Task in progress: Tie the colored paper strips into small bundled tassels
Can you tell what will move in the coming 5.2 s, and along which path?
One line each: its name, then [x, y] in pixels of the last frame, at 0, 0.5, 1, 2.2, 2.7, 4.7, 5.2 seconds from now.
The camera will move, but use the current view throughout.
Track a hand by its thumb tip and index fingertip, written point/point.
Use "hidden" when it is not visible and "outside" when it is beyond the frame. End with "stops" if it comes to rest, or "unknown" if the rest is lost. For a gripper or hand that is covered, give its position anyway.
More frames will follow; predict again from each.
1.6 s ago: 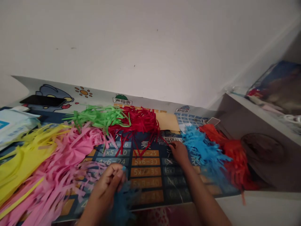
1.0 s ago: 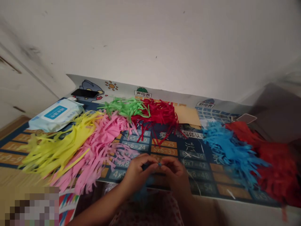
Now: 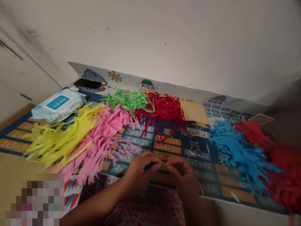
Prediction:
blue paper tassel: [150, 195] hidden hidden [158, 152] [168, 143] [132, 190] hidden
thin white string: [201, 186] [201, 186] [201, 186] [201, 186] [201, 186] hidden [232, 154]
left hand: [159, 163]/[162, 167] [162, 164]/[164, 168] [162, 166]/[164, 170] [162, 167]/[166, 169] [163, 162]/[167, 165] [152, 212]/[155, 210] unknown

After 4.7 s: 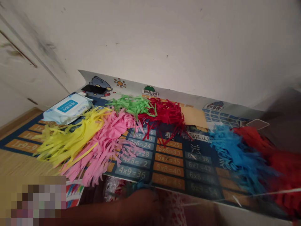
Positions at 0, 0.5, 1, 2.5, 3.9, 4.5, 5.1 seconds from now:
blue paper tassel: [138, 188] hidden hidden hidden [146, 197] stops
red fringed paper sheet: [166, 114] [166, 114] [169, 111] [170, 110] [157, 147] [174, 170] [166, 157]

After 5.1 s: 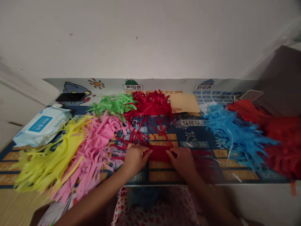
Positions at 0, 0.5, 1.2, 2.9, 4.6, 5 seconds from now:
red fringed paper sheet: [159, 154] [159, 153] [163, 151] [161, 149] [161, 145] [156, 144]
left hand: [151, 150]/[149, 154] [150, 149]/[147, 152] [158, 156]/[156, 154] [155, 150]/[157, 148] [152, 148]/[156, 148] [155, 145]/[157, 145]
right hand: [167, 150]/[168, 154] [166, 148]/[168, 152] [172, 150]/[171, 154] [170, 148]/[168, 148] [167, 149]/[167, 149] [161, 145]/[162, 145]

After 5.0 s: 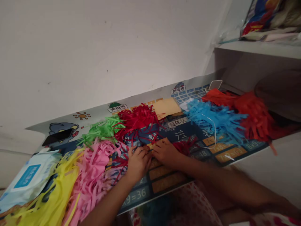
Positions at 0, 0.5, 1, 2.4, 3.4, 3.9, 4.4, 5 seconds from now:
red fringed paper sheet: [152, 154] [156, 157] [154, 152] [158, 187] [163, 196] [169, 179] [169, 178] [171, 181]
left hand: [151, 156]/[153, 156] [147, 155]/[148, 156] [150, 155]/[154, 155] [144, 176]/[150, 179] [150, 175]/[154, 175] [153, 178]/[156, 179] [154, 183]/[154, 179] [157, 184]/[158, 182]
right hand: [156, 154]/[158, 153] [163, 150]/[164, 151] [157, 153]/[159, 155] [168, 142]/[168, 143] [168, 148]/[167, 148] [160, 173]/[161, 171] [160, 177]/[161, 173] [164, 180]/[163, 181]

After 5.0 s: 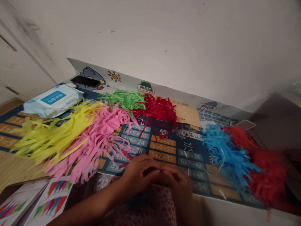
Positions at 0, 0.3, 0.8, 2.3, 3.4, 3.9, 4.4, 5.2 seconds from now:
red fringed paper sheet: [159, 176] [161, 177] [148, 172] hidden [142, 200] [135, 196] stops
thin white string: [223, 158] [223, 158] [222, 163] [160, 161] hidden hidden hidden hidden
left hand: [159, 171]/[160, 170] [161, 172]/[164, 174] [165, 175]/[163, 176] unknown
right hand: [164, 171]/[162, 172] [166, 171]/[164, 172] [224, 148]/[220, 148] [164, 163]/[163, 168] unknown

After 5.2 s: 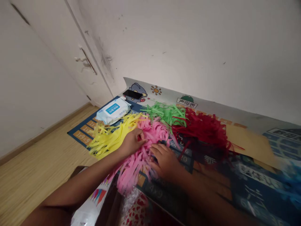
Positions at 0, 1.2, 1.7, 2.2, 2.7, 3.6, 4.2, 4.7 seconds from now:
pink fringed paper sheet: [147, 138] [168, 117] [197, 167] [209, 186] [213, 187] [209, 194] [206, 201] [207, 193]
left hand: [147, 139]/[144, 141] [190, 130]/[188, 127] [187, 177]/[198, 172] [211, 204]/[214, 195] [166, 155]/[172, 149] [161, 168]/[171, 157] [194, 202]/[199, 200] [199, 186]/[198, 189]
right hand: [149, 162]/[147, 149] [159, 185]/[167, 151] unknown

